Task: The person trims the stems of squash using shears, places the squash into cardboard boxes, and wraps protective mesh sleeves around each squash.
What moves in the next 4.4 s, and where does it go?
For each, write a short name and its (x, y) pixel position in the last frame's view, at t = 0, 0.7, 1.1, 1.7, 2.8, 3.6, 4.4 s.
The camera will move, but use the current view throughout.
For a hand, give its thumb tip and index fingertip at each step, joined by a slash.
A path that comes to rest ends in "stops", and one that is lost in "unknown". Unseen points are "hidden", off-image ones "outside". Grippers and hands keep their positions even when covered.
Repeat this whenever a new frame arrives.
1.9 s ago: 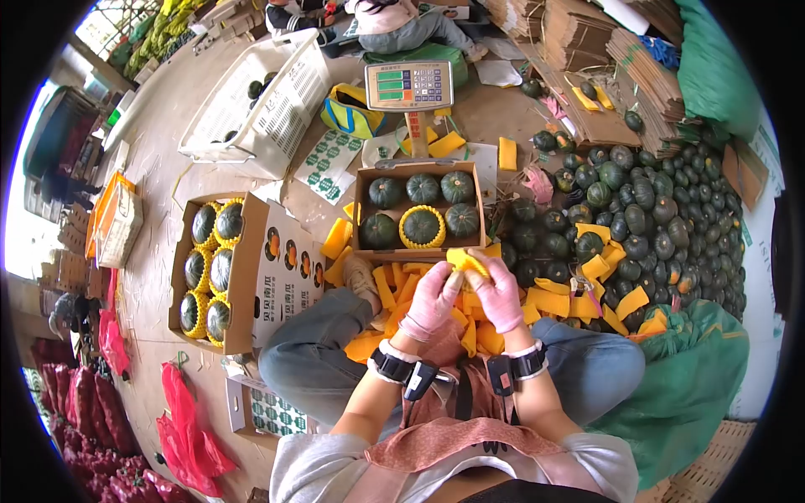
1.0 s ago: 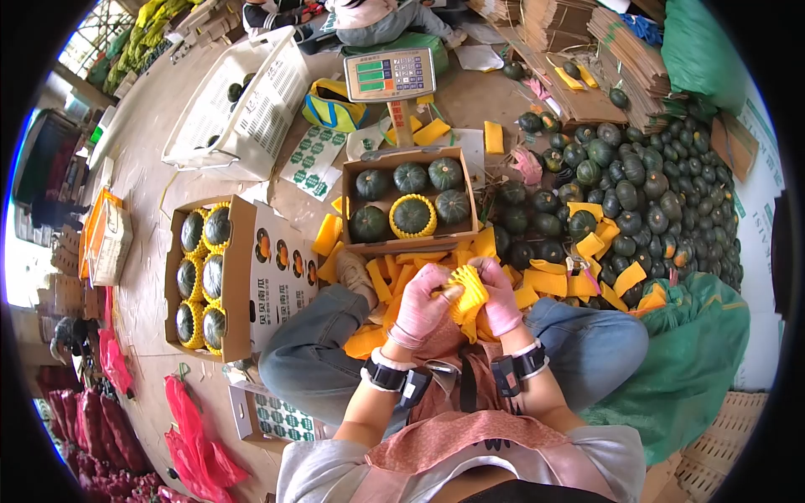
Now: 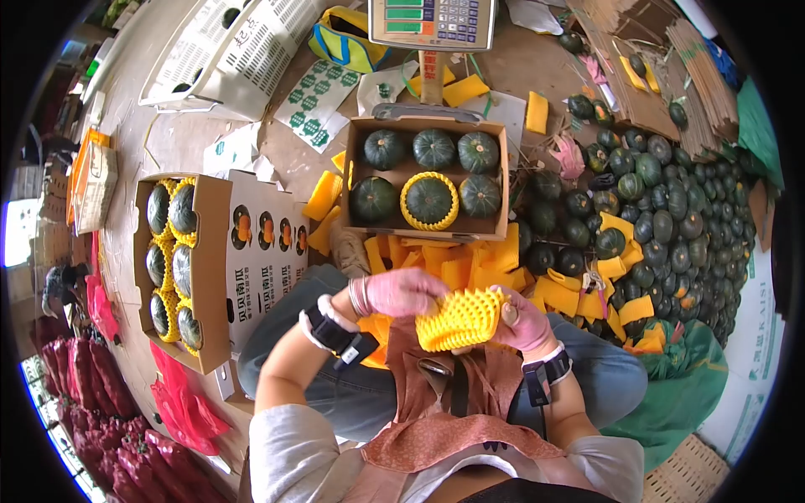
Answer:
yellow foam mesh sleeve: (459, 319) (386, 154) (436, 152) (438, 153) (386, 148) stops
dark green squash: (384, 150) (416, 155) (434, 158) (438, 152) (387, 146) stops
yellow foam mesh sleeve: (322, 195) (322, 195) (322, 195) (322, 195) hidden (316, 169) (479, 330)
left hand: (434, 312)/(450, 306) (380, 131)/(377, 130) (419, 138)/(418, 136) (411, 130)/(402, 126) (371, 167)/(375, 130) (327, 182)/(317, 180) (473, 331)/(485, 306)
right hand: (501, 311)/(469, 301) (398, 142)/(394, 146) (453, 138)/(459, 136) (471, 125)/(479, 126) (408, 157)/(408, 150) (469, 194)/(464, 196) (503, 325)/(507, 320)

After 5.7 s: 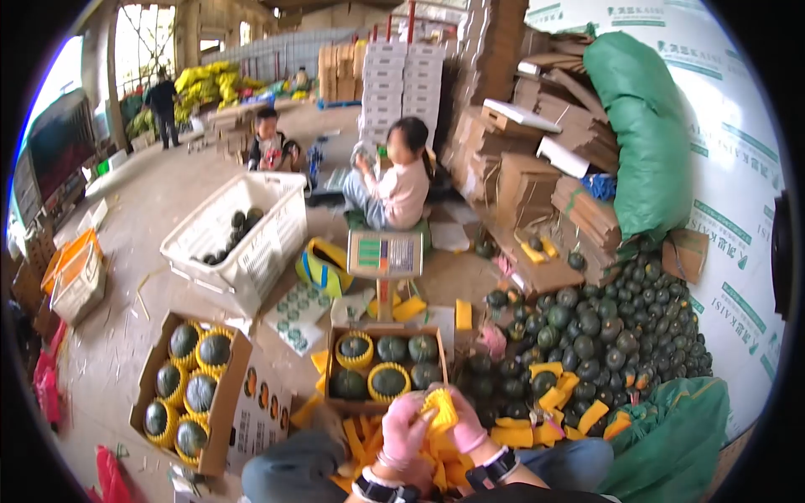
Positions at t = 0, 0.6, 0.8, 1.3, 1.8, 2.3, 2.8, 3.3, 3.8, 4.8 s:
yellow foam mesh sleeve: (439, 409) (426, 434) (426, 447) (375, 402) (341, 387) (382, 388) (401, 363) (390, 374) stops
dark green squash: (348, 385) (348, 385) (348, 385) (348, 385) (372, 371) (396, 356) (406, 350) (390, 365) (386, 380) (385, 374)
left hand: (434, 411)/(429, 403) (423, 433)/(417, 424) (413, 447)/(419, 441) (370, 388)/(375, 402) (334, 381)/(336, 378) (375, 378)/(375, 375) (397, 348)/(396, 347) (378, 367)/(377, 365) (367, 364)/(368, 365) (384, 394)/(374, 361)
right hand: (444, 399)/(435, 390) (426, 431)/(423, 426) (430, 439)/(427, 439) (398, 382)/(387, 388) (355, 379)/(346, 379) (389, 377)/(391, 379) (414, 358)/(412, 362) (400, 365)/(403, 359) (398, 358)/(403, 361) (404, 387)/(403, 364)

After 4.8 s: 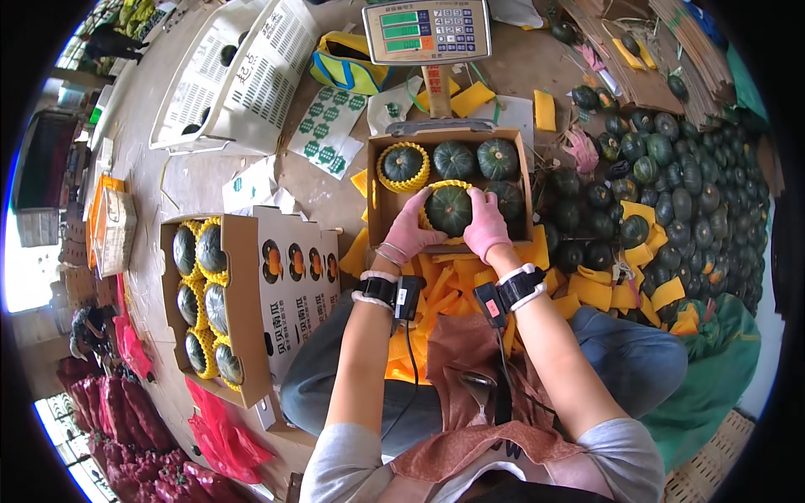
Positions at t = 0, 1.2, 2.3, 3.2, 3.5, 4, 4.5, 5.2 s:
yellow foam mesh sleeve: (448, 210) (394, 224) (401, 217) stops
dark green squash: (448, 210) (392, 216) (400, 216) stops
yellow foam mesh sleeve: hidden hidden (528, 287) (540, 356) (544, 345) (533, 384) (509, 248) (500, 204)
left hand: (447, 239)/(431, 188) (381, 242)/(372, 227) (530, 307)/(520, 280) (532, 362)/(543, 348) (542, 349)/(540, 337) (510, 403)/(525, 384) (502, 237)/(501, 240) (496, 183)/(492, 181)
right hand: (474, 225)/(472, 192) (382, 230)/(379, 193) (533, 280)/(537, 283) (554, 360)/(546, 353) (549, 337)/(542, 321) (542, 365)/(545, 362) (541, 237)/(530, 235) (513, 201)/(516, 195)

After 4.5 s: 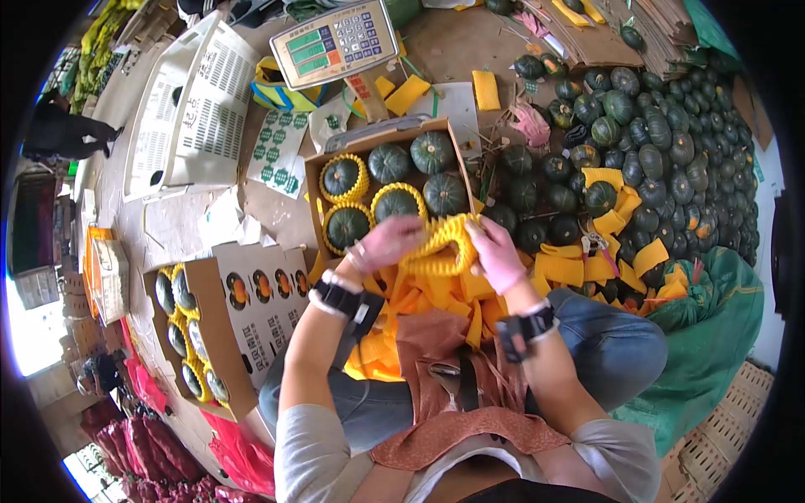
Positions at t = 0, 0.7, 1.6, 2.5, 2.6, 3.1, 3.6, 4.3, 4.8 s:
yellow foam mesh sleeve: (440, 246) (435, 200) (402, 210) stops
dark green squash: (444, 195) hidden (403, 214) stops
left hand: (430, 237)/(435, 238) (426, 181)/(424, 179) (375, 202)/(365, 194) (393, 217)/(387, 204) (393, 217)/(387, 204) (395, 221)/(387, 208) (396, 225)/(386, 208) (396, 219)/(386, 206) (379, 215)/(374, 199)
right hand: (469, 232)/(462, 229) (446, 195)/(452, 187) (424, 183)/(436, 185) (423, 216)/(410, 202) (422, 216)/(411, 201) (407, 220)/(412, 199) (406, 219)/(410, 199) (409, 222)/(411, 199) (423, 206)/(418, 193)

